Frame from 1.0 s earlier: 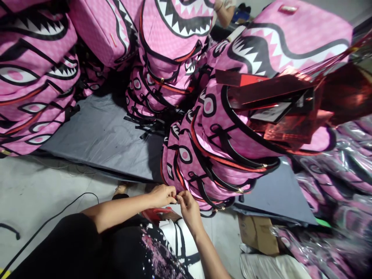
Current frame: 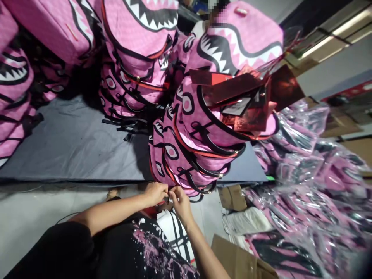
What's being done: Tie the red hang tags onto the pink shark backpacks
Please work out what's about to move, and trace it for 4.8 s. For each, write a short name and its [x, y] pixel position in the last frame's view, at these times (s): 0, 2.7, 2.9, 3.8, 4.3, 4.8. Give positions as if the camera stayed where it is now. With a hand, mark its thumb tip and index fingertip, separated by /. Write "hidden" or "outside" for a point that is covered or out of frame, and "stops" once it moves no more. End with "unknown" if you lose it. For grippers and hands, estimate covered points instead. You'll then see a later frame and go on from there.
red hang tag set: hidden [177, 67] [149, 126] [175, 173] [162, 170] [174, 176]
left hand: [167, 194]/[168, 196] [165, 18]/[174, 9] [140, 126]/[145, 126] [176, 169]/[179, 171] [172, 159]/[171, 158] [184, 171]/[184, 171]
right hand: [172, 191]/[172, 194] [292, 46]/[305, 41] [195, 167]/[193, 159] [189, 174]/[188, 175] [189, 168]/[188, 169] [190, 169]/[188, 169]

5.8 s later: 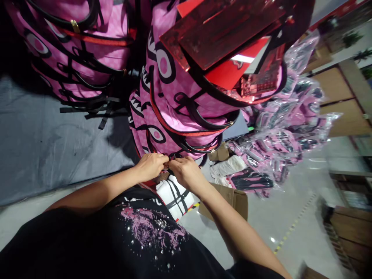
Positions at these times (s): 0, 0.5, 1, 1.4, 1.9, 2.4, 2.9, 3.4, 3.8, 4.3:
red hang tag set: [159, 177] [160, 177] [157, 176] [156, 174] [158, 159] [155, 155] [154, 153] [152, 166] [156, 164] [166, 162]
left hand: [161, 163]/[165, 165] [161, 163]/[163, 165] [163, 163]/[165, 165] [168, 162]/[167, 162] [175, 153]/[170, 154] [176, 152]/[172, 153] [173, 151]/[172, 153] [167, 164]/[166, 162] [168, 163]/[167, 163] [174, 162]/[181, 159]
right hand: [171, 166]/[171, 169] [170, 165]/[170, 170] [171, 165]/[169, 168] [175, 161]/[176, 161] [182, 151]/[181, 151] [182, 150]/[183, 149] [179, 149]/[181, 149] [172, 160]/[174, 160] [174, 160]/[175, 161] [195, 161]/[193, 157]

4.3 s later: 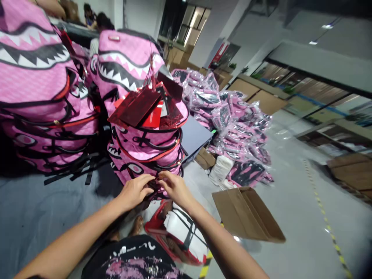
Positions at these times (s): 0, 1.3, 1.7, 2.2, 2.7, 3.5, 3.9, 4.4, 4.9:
red hang tag set: [153, 190] [143, 198] [143, 198] [143, 198] [143, 198] [143, 198] [143, 198] [143, 198] hidden
red hang tag set: hidden [156, 100] [181, 111] [116, 182] hidden hidden hidden [139, 184] [138, 191]
left hand: [150, 185]/[154, 180] [153, 66]/[151, 69] [172, 67]/[174, 65] [122, 163]/[124, 164] [140, 170]/[141, 171] [136, 171]/[141, 169] [134, 170]/[137, 170] [146, 173]/[151, 167] [142, 175]/[143, 174]
right hand: [162, 177]/[160, 175] [176, 79]/[174, 89] [195, 71]/[189, 83] [159, 162]/[154, 161] [155, 168]/[153, 166] [163, 165]/[156, 162] [165, 165]/[154, 163] [162, 167]/[161, 168] [156, 169]/[151, 168]

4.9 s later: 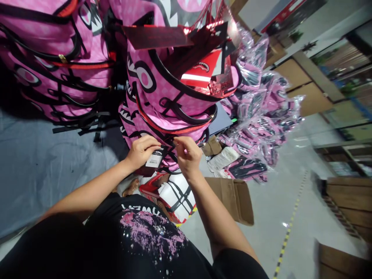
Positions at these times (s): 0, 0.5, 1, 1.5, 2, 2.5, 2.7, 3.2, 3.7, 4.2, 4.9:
red hang tag set: [153, 161] [159, 162] [165, 156] [166, 155] [164, 156] hidden hidden hidden hidden hidden [159, 134]
left hand: [159, 145]/[161, 146] [165, 146]/[169, 145] [171, 145]/[172, 146] [170, 145]/[173, 145] [168, 146]/[170, 146] [167, 144]/[169, 147] [169, 147]/[171, 148] [171, 147]/[174, 145] [173, 146]/[174, 144] [174, 146]/[175, 145] [174, 144]/[178, 146]
right hand: [178, 143]/[173, 141] [175, 146]/[171, 148] [178, 144]/[174, 147] [178, 145]/[173, 148] [177, 145]/[173, 148] [175, 145]/[173, 150] [176, 144]/[173, 148] [182, 142]/[180, 143] [179, 143]/[180, 143] [181, 142]/[181, 143] [187, 141]/[187, 143]

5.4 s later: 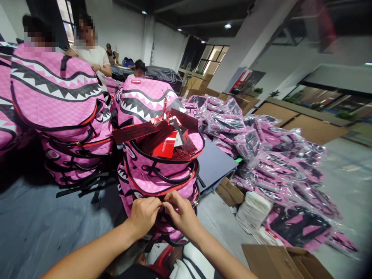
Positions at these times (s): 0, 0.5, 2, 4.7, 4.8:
red hang tag set: hidden hidden [135, 269] [115, 209] [107, 203]
left hand: [157, 205]/[160, 208] [159, 205]/[161, 204] [121, 142]/[142, 150] [119, 193]/[128, 187] [106, 196]/[120, 189]
right hand: [165, 203]/[166, 205] [171, 202]/[167, 199] [144, 197]/[146, 192] [129, 166]/[134, 165] unknown

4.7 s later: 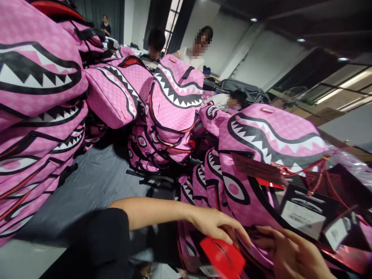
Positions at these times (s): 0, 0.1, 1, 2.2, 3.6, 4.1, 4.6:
red hang tag set: [223, 258] [227, 251] [218, 243] [243, 248] [256, 261] [255, 267] [235, 221]
left hand: [236, 244]/[247, 244] [231, 244]/[246, 247] [220, 228]/[224, 226] [255, 238]/[258, 242] [267, 247]/[265, 249] [267, 251]/[267, 251] [269, 254]/[273, 258]

